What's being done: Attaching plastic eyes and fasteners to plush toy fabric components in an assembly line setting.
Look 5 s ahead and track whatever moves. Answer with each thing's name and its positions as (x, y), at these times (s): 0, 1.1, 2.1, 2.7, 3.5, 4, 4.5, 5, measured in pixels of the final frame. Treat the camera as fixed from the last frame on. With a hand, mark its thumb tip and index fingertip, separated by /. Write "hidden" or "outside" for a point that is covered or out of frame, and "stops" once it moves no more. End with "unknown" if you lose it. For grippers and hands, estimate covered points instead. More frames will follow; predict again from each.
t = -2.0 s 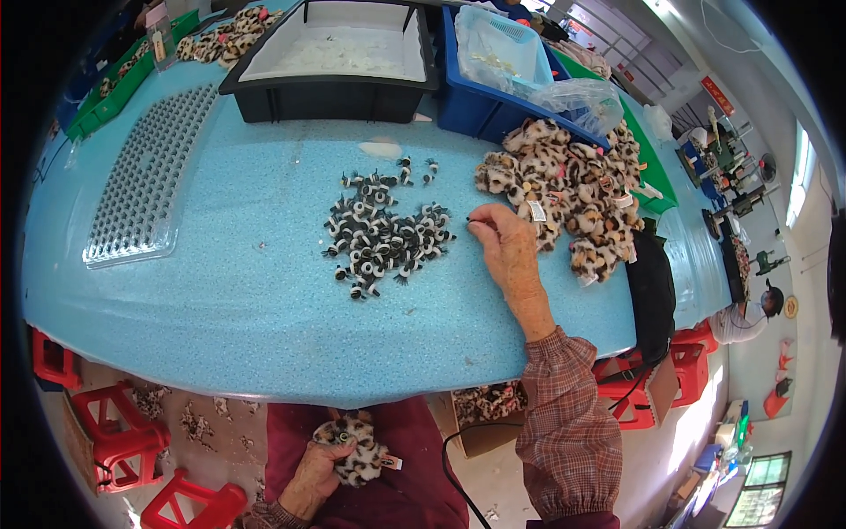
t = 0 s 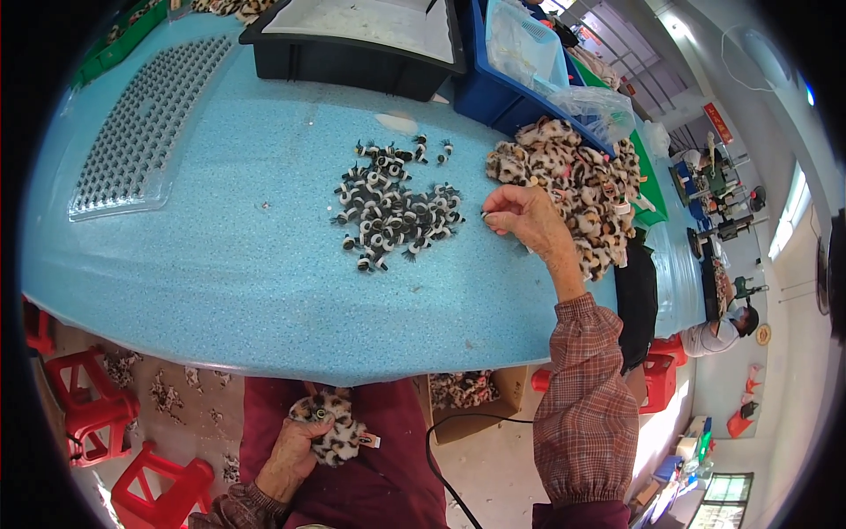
leopard-print plush toy piece: (330, 426) (353, 460) (354, 461) (364, 476) (354, 495) outside stops
plastic toy eye: (485, 214) (386, 449) (379, 463) hidden hidden hidden hidden hidden
left hand: (330, 416)/(333, 401) (357, 458)/(360, 434) (362, 464)/(362, 448) (374, 489)/(353, 475) (371, 509)/(357, 484) outside/(357, 520) outside/(350, 528) outside/(352, 525)
right hand: (486, 217)/(487, 212) (388, 450)/(383, 437) (383, 467)/(383, 454) (376, 481)/(379, 473) (366, 497)/(372, 488) outside/(378, 528) outside/(365, 521) outside/(369, 521)

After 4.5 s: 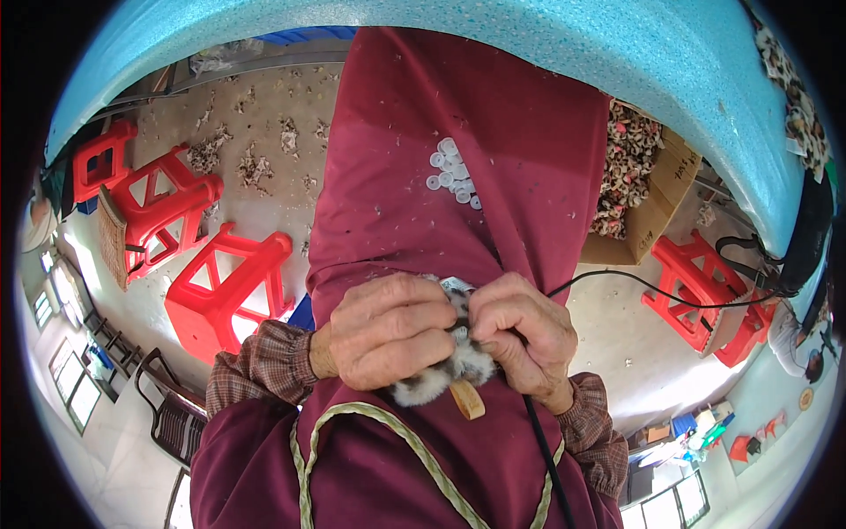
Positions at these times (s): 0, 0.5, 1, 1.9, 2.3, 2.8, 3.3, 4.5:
leopard-print plush toy piece: (447, 360) (442, 357) (441, 352) (447, 322) (443, 331) (431, 344) (425, 340) (435, 334)
translucent plastic washer: hidden hidden hidden hidden hidden (493, 223) (445, 297) (443, 292)
left hand: (442, 352)/(449, 334) (447, 351)/(455, 328) (429, 354)/(430, 339) (453, 315)/(450, 296) (446, 334)/(455, 313) (440, 345)/(440, 325) (428, 339)/(440, 323) (422, 332)/(439, 312)
right hand: (466, 339)/(476, 326) (471, 340)/(483, 328) (457, 356)/(469, 341) (482, 275)/(477, 269) (493, 212)/(494, 199) (486, 227)/(489, 218) (446, 298)/(438, 294) (453, 293)/(436, 291)

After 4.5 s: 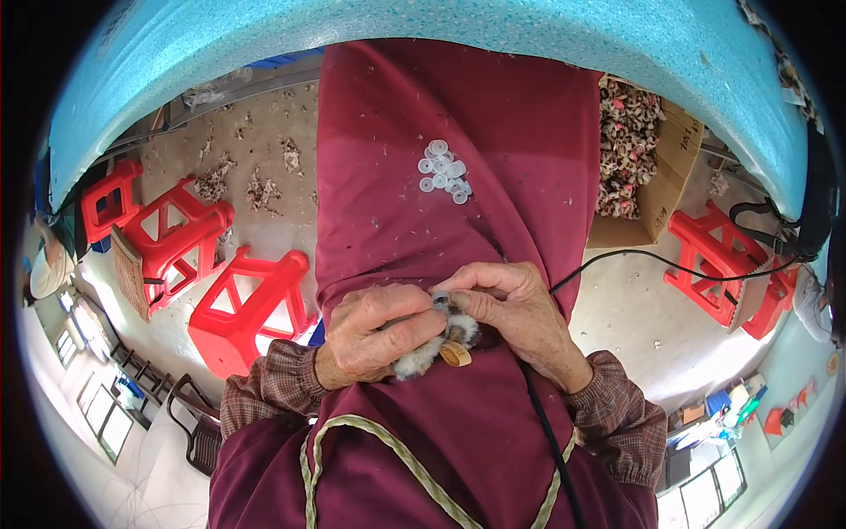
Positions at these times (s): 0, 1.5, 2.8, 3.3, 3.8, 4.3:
leopard-print plush toy piece: (436, 340) (435, 303) (458, 295) (459, 298) (471, 297) (462, 292)
plastic toy eye: hidden hidden (477, 269) (478, 276) (506, 278) (504, 271)
left hand: (424, 338)/(435, 317) (434, 298)/(438, 266) (443, 261)/(462, 255) (434, 267)/(456, 254) (443, 286)/(478, 267) (446, 274)/(472, 260)
right hand: (450, 296)/(434, 296) (459, 304)/(458, 286) (487, 250)/(479, 249) (483, 255)/(480, 251) (494, 253)/(487, 248) (494, 253)/(485, 250)

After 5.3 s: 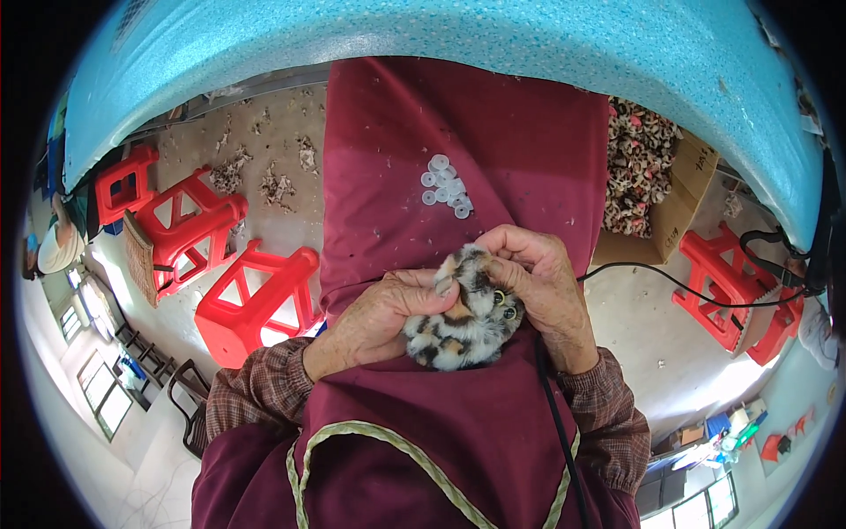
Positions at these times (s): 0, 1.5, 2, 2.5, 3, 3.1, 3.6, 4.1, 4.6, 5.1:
leopard-print plush toy piece: (467, 311) (426, 270) (418, 254) (433, 280) (434, 287) (435, 289) (449, 290) (461, 286) (428, 340) (413, 355)
plastic toy eye: (509, 313) (459, 271) hidden hidden hidden hidden hidden hidden hidden hidden
black and white plastic toy eye: hidden outside (711, 4) (472, 283) (459, 286) (457, 289) hidden hidden hidden hidden
left hand: (446, 286)/(469, 292) (406, 246)/(431, 240) (389, 230)/(430, 220) (418, 244)/(449, 244) (432, 259)/(449, 260) (434, 263)/(447, 264) (440, 298)/(448, 261) (441, 306)/(453, 278) (405, 339)/(413, 328) (407, 338)/(402, 329)
right hand: (476, 261)/(469, 258) outside (716, 12)/outside (475, 288)/(479, 259) (463, 292)/(465, 267) (461, 292)/(463, 272) (470, 284)/(472, 276) (489, 299)/(478, 290) (446, 351)/(448, 315) (437, 368)/(440, 352)

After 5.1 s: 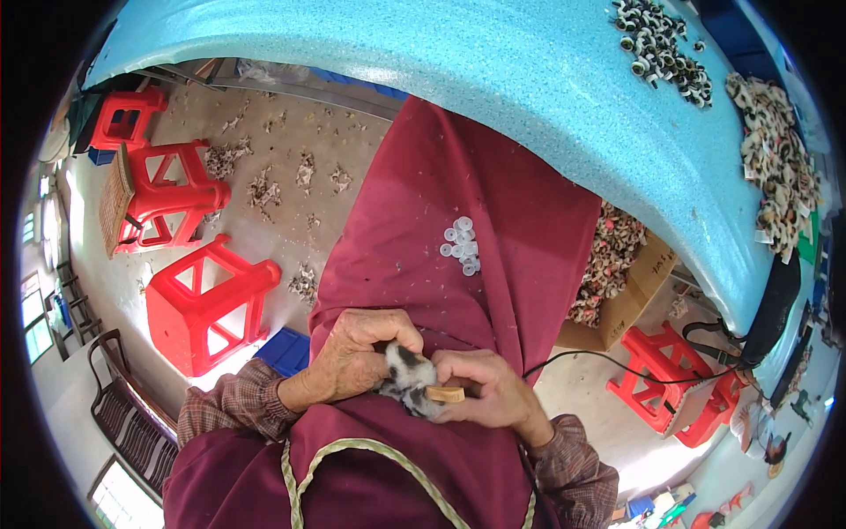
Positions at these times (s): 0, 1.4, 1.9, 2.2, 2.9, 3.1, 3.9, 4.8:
leopard-print plush toy piece: (415, 381) (443, 340) (457, 337) (454, 345) (452, 363) (454, 361) (475, 365) (445, 355)
translucent plastic washer: hidden hidden hidden hidden hidden (491, 242) (469, 323) hidden
left hand: (412, 364)/(412, 355) (436, 317)/(446, 312) (439, 317)/(454, 303) (435, 330)/(452, 316) (420, 369)/(433, 366) (421, 382)/(432, 374) (449, 368)/(466, 358) (443, 347)/(445, 340)
right hand: (435, 396)/(440, 382) (461, 341)/(472, 331) (494, 333)/(486, 321) (577, 286)/(578, 274) (499, 243)/(495, 228) (505, 247)/(500, 233) (473, 330)/(473, 310) (465, 334)/(463, 322)

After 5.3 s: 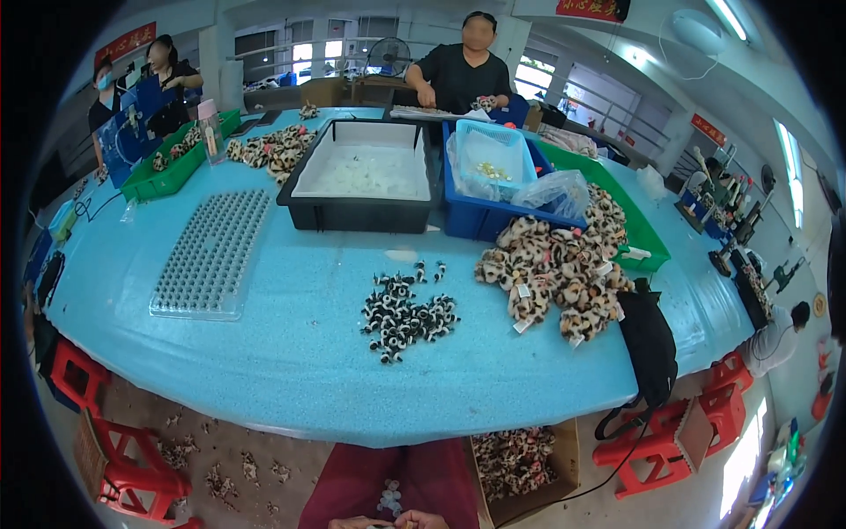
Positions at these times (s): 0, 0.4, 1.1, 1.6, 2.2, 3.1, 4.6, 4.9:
leopard-print plush toy piece: hidden hidden hidden hidden hidden hidden (496, 510) (638, 199)
left hand: outside/(387, 524) outside/(389, 524) outside/(384, 528) outside outside outside outside (389, 528)/(395, 528)
right hand: (398, 527)/(395, 521) outside outside outside outside outside (526, 493)/(522, 483) (681, 266)/(677, 261)

